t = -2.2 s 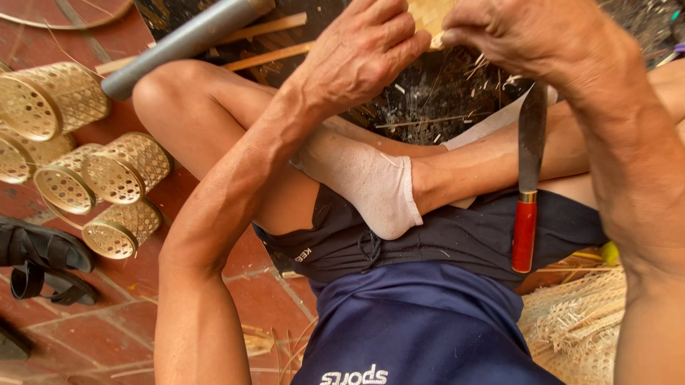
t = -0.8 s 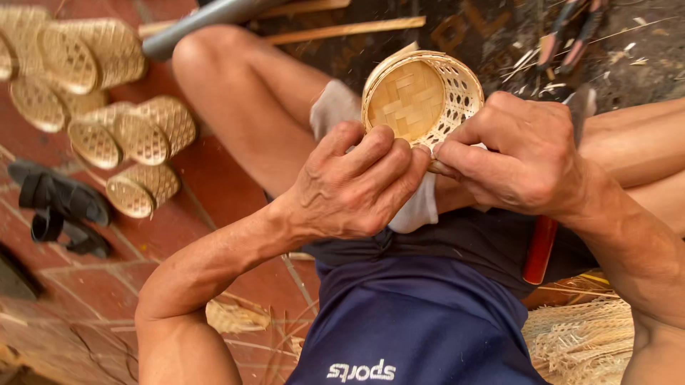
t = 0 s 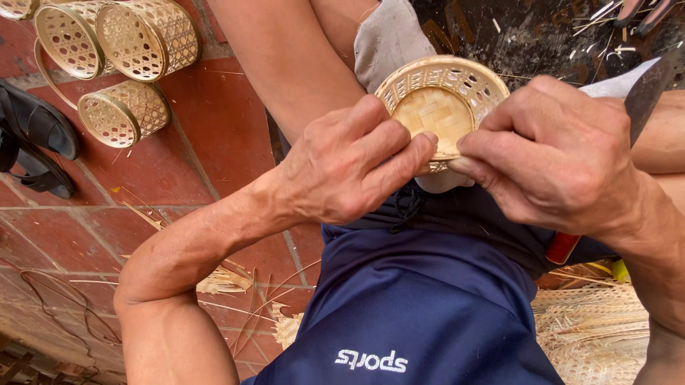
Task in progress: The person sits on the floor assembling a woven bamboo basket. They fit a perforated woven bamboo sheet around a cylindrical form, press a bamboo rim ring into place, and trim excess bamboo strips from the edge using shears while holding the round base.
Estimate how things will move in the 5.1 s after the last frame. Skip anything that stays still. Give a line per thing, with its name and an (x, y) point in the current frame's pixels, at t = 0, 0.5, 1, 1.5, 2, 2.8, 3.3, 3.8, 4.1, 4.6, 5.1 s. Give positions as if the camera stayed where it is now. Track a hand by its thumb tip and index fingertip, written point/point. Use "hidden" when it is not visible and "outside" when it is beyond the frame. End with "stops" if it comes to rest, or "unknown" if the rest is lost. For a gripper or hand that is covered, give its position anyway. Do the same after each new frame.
small woven bamboo basket: (442, 109) (433, 143) (436, 138) (458, 114) (460, 139) (458, 139) (446, 145) (419, 142) (422, 135) (434, 111) outside
left hand: (400, 165)/(422, 135) (413, 203)/(432, 177) (424, 199)/(444, 176) (435, 185)/(455, 159) (430, 210)/(444, 191) (446, 132)/(453, 74) (421, 165)/(454, 118) (408, 144)/(393, 126) (401, 112)/(389, 107) (410, 91)/(393, 75) outside
right hand: (465, 155)/(468, 138) (476, 200)/(457, 181) (475, 190)/(458, 173) (487, 175)/(466, 154) (499, 213)/(472, 189) (491, 110)/(504, 90) (486, 110)/(510, 110) (465, 139)/(467, 124) (449, 110)/(454, 95) (484, 105)/(490, 62) outside

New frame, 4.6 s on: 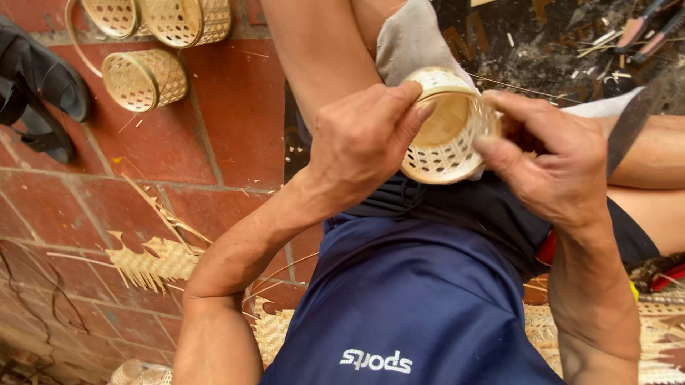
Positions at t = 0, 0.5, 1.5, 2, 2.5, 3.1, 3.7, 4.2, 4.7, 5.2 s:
small woven bamboo basket: (445, 126) outside (589, 11) (590, 10) (584, 13) (584, 26) (607, 24) (603, 13) (462, 25) (294, 90)
left hand: (426, 104)/(413, 88) (533, 16)/outside (544, 1)/outside outside (544, 3)/outside (550, 37)/(566, 1) (554, 27)/outside (549, 9)/outside (395, 85)/(398, 44) (285, 108)/(283, 76)
right hand: (491, 127)/(500, 89) (617, 7)/outside outside outside unknown

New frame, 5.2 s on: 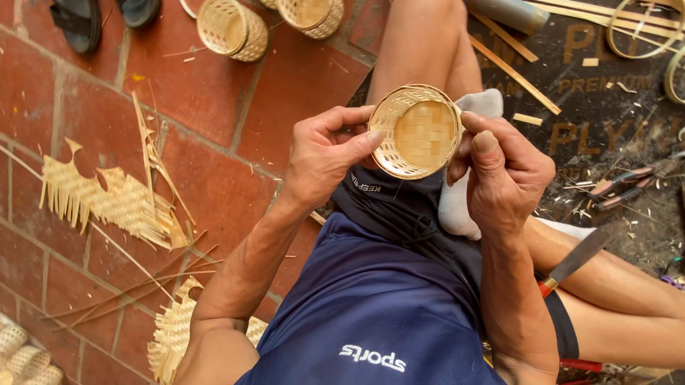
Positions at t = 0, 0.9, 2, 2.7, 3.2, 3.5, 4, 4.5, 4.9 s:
small woven bamboo basket: (415, 132) (421, 105) (298, 107) (276, 62) stops
gray plastic pipe: (512, 11) (512, 11) (512, 11) (512, 11) (512, 11) (475, 7) outside outside (459, 6)
left hand: (377, 134)/(382, 111) (372, 143)/(369, 133) (271, 114)/(273, 99) (376, 132)/(377, 127) (533, 70)/(548, 61) (493, 62)/(512, 42) (474, 38)/(490, 33) (453, 31)/(485, 4) (448, 9)/outside
right hand: (484, 140)/(467, 120) (441, 158)/(453, 143) (468, 132)/(465, 127) (557, 249)/(588, 249) (525, 278)/(560, 278) (616, 220)/(633, 212) (608, 235)/(617, 230) (589, 365)/(603, 371) outside

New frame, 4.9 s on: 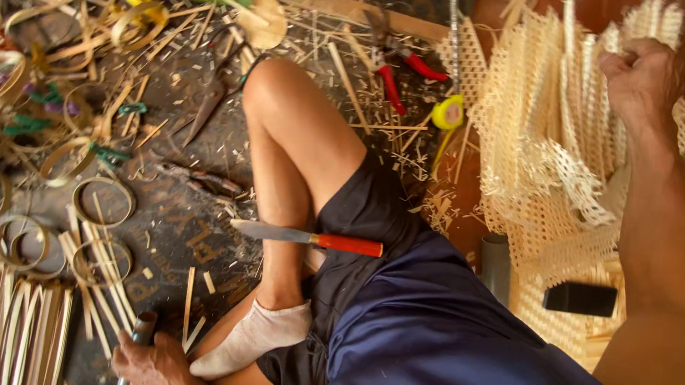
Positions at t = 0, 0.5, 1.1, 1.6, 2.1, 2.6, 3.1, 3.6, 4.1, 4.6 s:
perforated woven bamboo sheet: hidden hidden outside (260, 230) (129, 314) (77, 331) (27, 355) (57, 365) (84, 355) (123, 342)
large dark metal shears: (217, 91) (217, 91) (217, 91) (217, 91) (217, 91) (141, 65) (103, 246) (83, 270) (88, 264) (111, 252)
gray plastic pipe: (137, 342) (126, 357) (110, 379) stops
right hand: (602, 66)/(623, 53) (661, 85)/(666, 89) outside (260, 195)/(262, 197) (215, 43)/(192, 24) (182, 40)/(146, 25) (143, 234)/(120, 201) (131, 269)/(119, 237) (144, 266)/(136, 245) (153, 254)/(154, 239)

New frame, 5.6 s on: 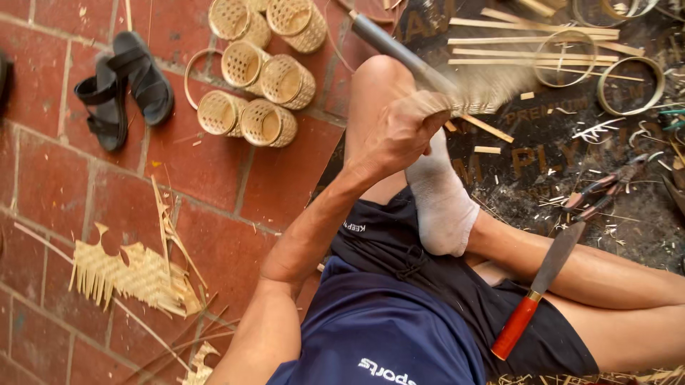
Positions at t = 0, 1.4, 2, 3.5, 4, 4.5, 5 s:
perforated woven bamboo sheet: (476, 88) (474, 239) (471, 224) (452, 204) (447, 194) (444, 173) (453, 175)
bamboo rim ring: (564, 58) (564, 58) (564, 58) (564, 58) (564, 58) (562, 82) (471, 168)
bamboo rim ring: (630, 86) (630, 86) (630, 86) (630, 86) (630, 86) (630, 86) (617, 100)
left hand: (442, 115)/(454, 108) (439, 222)/(461, 217) (450, 221)/(463, 213) (437, 200)/(463, 174) (440, 215)/(448, 157) (441, 208)/(441, 133) (465, 208)/(460, 152)
right hand: (635, 212)/(650, 203) (501, 242)/(508, 237) (484, 229)/(489, 222) (446, 221)/(439, 213) (485, 184)/(482, 183) (567, 110)/(563, 115) (459, 206)/(471, 202)

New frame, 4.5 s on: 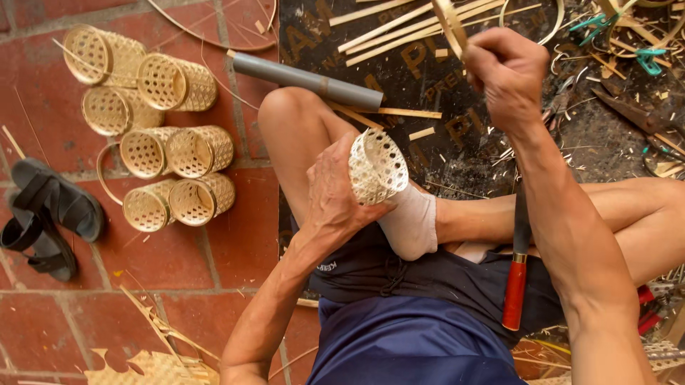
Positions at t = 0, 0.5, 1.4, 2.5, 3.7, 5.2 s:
perforated woven bamboo sheet: (377, 167) (384, 169) (382, 180) (390, 176) (394, 181) (400, 223)
bamboo rim ring: (449, 27) (396, 159) (376, 188) (376, 184) (374, 187) (397, 220)
bamboo rim ring: (532, 16) (522, 28) (514, 38) (402, 175) (385, 184) (401, 245)
left hand: (392, 199)/(354, 132) (409, 195)/(380, 144) (399, 222)/(362, 150) (405, 202)/(367, 145) (405, 209)/(375, 148) (375, 258)/(390, 183)
right hand: (467, 51)/(465, 58) (403, 195)/(412, 187) (499, 44)/(504, 44) (418, 202)/(423, 194) (404, 212)/(416, 152) (426, 258)/(411, 180)

